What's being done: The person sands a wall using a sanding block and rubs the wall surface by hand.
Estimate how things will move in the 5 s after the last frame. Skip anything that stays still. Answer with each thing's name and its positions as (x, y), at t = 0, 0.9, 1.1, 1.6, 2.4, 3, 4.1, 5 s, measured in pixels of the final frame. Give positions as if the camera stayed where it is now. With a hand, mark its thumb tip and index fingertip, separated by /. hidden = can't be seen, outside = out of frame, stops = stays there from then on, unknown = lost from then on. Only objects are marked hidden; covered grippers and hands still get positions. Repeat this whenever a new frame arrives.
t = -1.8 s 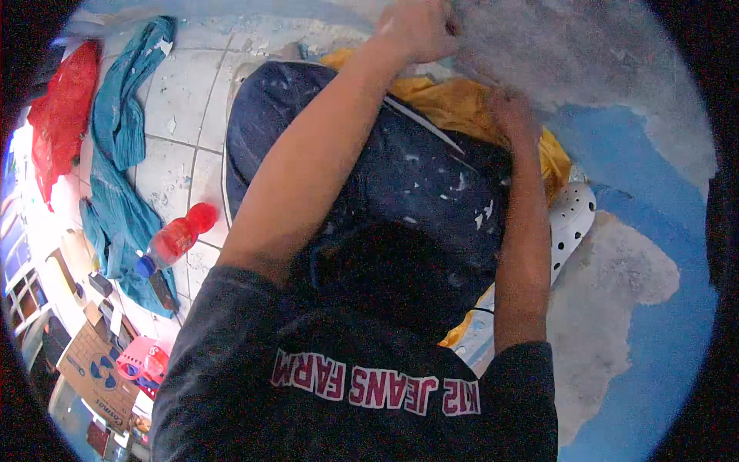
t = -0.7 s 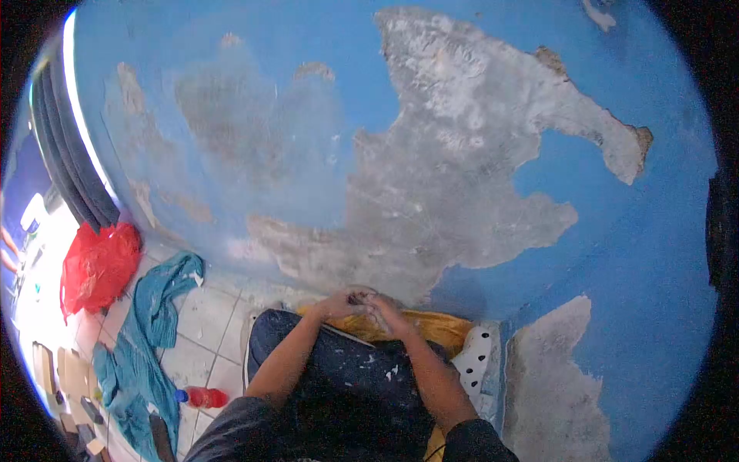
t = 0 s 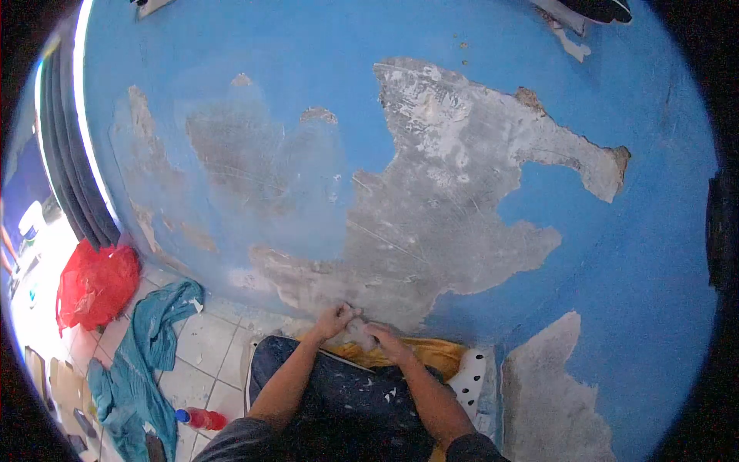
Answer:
folded grey-beige sandpaper: (359, 333) (457, 234) (407, 252) (403, 281) (410, 271) (454, 268) (437, 260) (380, 291)
left hand: (358, 312)/(350, 316) (355, 313)/(346, 316) (355, 310)/(345, 316) (358, 309)/(351, 317) (354, 296)/(347, 309) (349, 292)/(348, 309) (356, 300)/(348, 311) (358, 300)/(351, 312)
right hand: (364, 327)/(360, 327) (432, 248)/(444, 247) (391, 269)/(418, 248) (384, 304)/(397, 277) (382, 303)/(401, 275) (411, 277)/(444, 262) (390, 286)/(422, 261) (361, 314)/(368, 287)

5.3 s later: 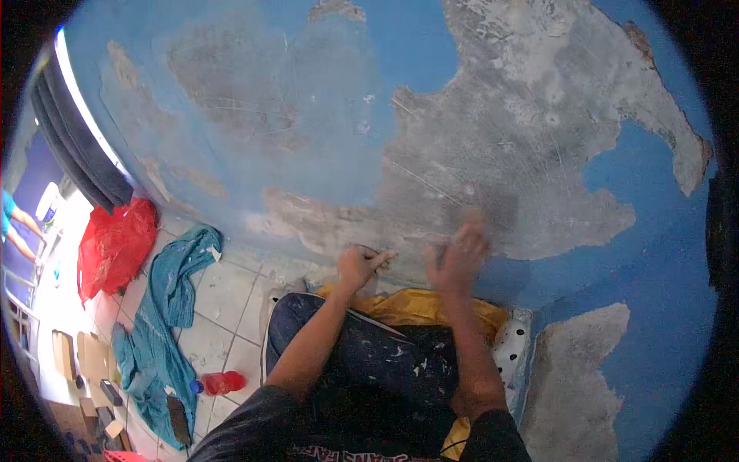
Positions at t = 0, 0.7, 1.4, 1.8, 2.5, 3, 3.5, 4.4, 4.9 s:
folded grey-beige sandpaper: (471, 225) (436, 231) (427, 235) (427, 241) hidden hidden (444, 252) (436, 256) (437, 256)
left hand: (393, 253)/(382, 265) (394, 255)/(381, 268) (393, 256)/(378, 264) (392, 253)/(371, 268) (393, 256)/(377, 260) (390, 255)/(373, 259) (392, 255)/(371, 268) (311, 376)/(284, 342) (330, 342)/(301, 298)
right hand: (435, 242)/(469, 218) (403, 268)/(419, 239) (403, 261)/(426, 235) (402, 255)/(431, 229) (412, 262)/(442, 234) (420, 242)/(458, 219) (416, 259)/(441, 239) (413, 274)/(435, 247) (417, 280)/(433, 252)

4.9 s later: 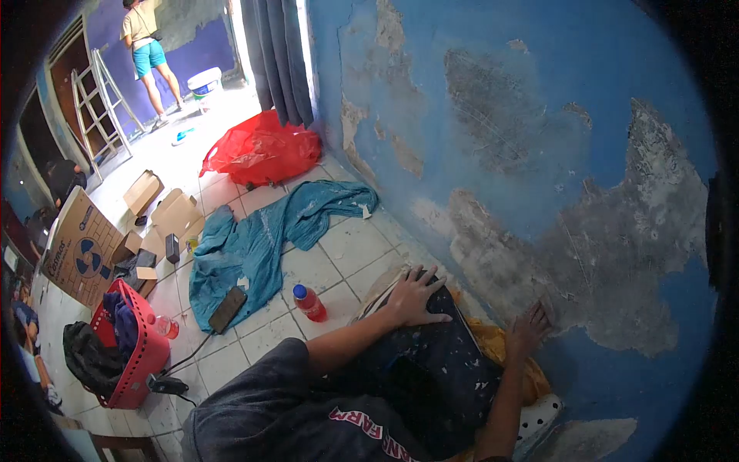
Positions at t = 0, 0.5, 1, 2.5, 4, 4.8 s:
folded grey-beige sandpaper: (540, 307) (539, 316) (540, 308) (546, 310) (560, 311) (555, 306)
left hand: (447, 319)/(444, 277) (431, 324)/(427, 283) (436, 326)/(438, 290) (513, 284)/(504, 246) (508, 294)/(510, 252) (505, 293)/(508, 252)
right hand: (516, 319)/(540, 302) (516, 318)/(535, 304) (524, 318)/(535, 300) (518, 305)/(533, 303) (534, 305)/(557, 301) (530, 304)/(554, 301)

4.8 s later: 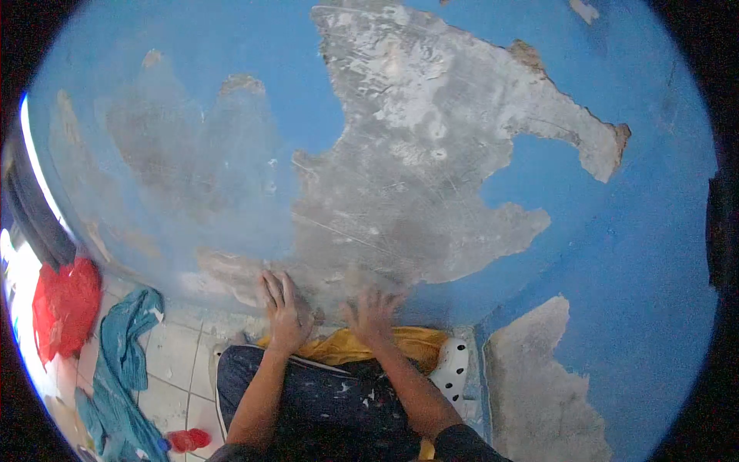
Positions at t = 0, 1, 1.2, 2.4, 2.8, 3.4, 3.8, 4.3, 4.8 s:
folded grey-beige sandpaper: (374, 285) (380, 271) (362, 283) (357, 282) (382, 277) (377, 280) (360, 283) (364, 284) (386, 264)
right hand: (346, 304)/(370, 281) (351, 298)/(374, 277) (341, 305)/(357, 285) (340, 306)/(357, 280) (343, 303)/(367, 281) (343, 306)/(363, 283) (336, 308)/(355, 287) (341, 311)/(360, 288) (352, 296)/(376, 276)

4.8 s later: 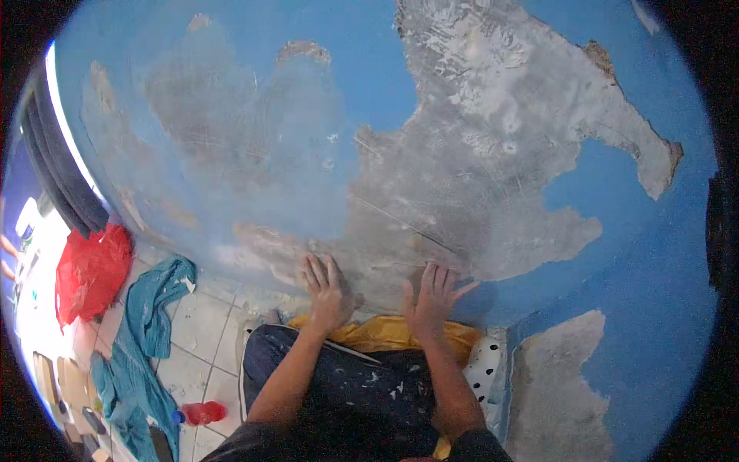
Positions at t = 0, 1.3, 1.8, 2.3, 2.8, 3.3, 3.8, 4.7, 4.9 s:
folded grey-beige sandpaper: (435, 255) (408, 276) (424, 273) (424, 259) (417, 260) (405, 277) (417, 274) stops
left hand: (360, 295)/(327, 259) (359, 298)/(329, 260) (362, 300)/(328, 263) (357, 298)/(326, 262) (360, 293)/(326, 258) (360, 297)/(330, 259) (356, 294)/(327, 258) (344, 283)/(332, 255) (348, 290)/(332, 259)
right hand: (397, 285)/(423, 267) (381, 295)/(407, 278) (390, 289)/(416, 270) (388, 288)/(414, 272) (386, 287)/(412, 266) (386, 293)/(407, 275) (389, 288)/(417, 271) stops

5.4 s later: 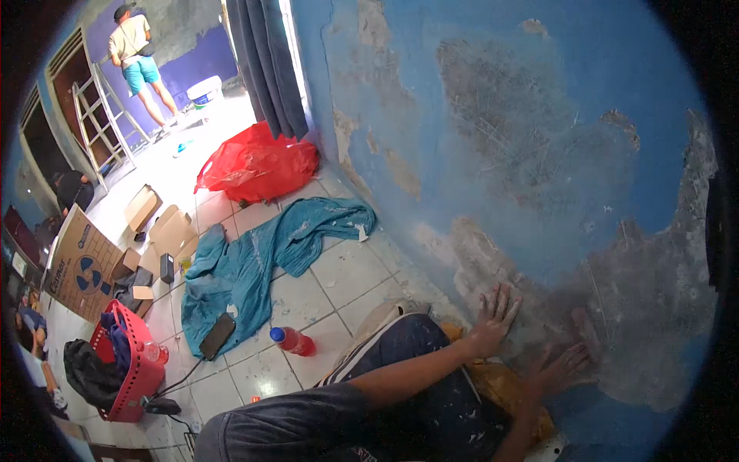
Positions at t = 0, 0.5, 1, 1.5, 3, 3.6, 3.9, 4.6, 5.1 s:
folded grey-beige sandpaper: (583, 337) (564, 345) (556, 353) (563, 348) (528, 347) (522, 352) (526, 352) (539, 343) (529, 331)
left hand: (509, 333)/(516, 295) (513, 339)/(518, 295) (508, 338)/(512, 297) (507, 340)/(510, 298) (525, 327)/(520, 329) (526, 338)/(514, 343) (526, 333)/(514, 342) (526, 340)/(530, 340) (519, 328)/(520, 320)
right hand: (535, 348)/(571, 344) (537, 354)/(562, 354) (528, 352)/(554, 348) (530, 353)/(552, 346) (538, 356)/(546, 351) (525, 358)/(536, 347) (520, 359)/(537, 346) (525, 353)/(545, 330) (505, 358)/(528, 332)

